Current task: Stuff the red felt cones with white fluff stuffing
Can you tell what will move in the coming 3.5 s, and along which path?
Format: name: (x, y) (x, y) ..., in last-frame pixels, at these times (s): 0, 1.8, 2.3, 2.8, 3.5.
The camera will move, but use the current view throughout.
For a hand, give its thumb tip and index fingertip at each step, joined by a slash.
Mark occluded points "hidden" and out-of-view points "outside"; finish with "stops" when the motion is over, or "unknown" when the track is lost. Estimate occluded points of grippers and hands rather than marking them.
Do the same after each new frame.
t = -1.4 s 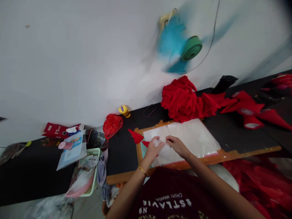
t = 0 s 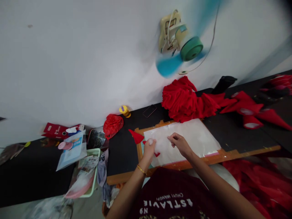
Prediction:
white fluff stuffing wad: (151, 142) (165, 142) (167, 145) (165, 148) (172, 151)
left hand: (156, 139)/(156, 141) (163, 141)/(163, 141) (165, 141)/(164, 140) unknown
right hand: (168, 136)/(172, 141) (165, 144)/(163, 136) (166, 148)/(166, 135) (164, 152)/(161, 143) (175, 155)/(170, 148)

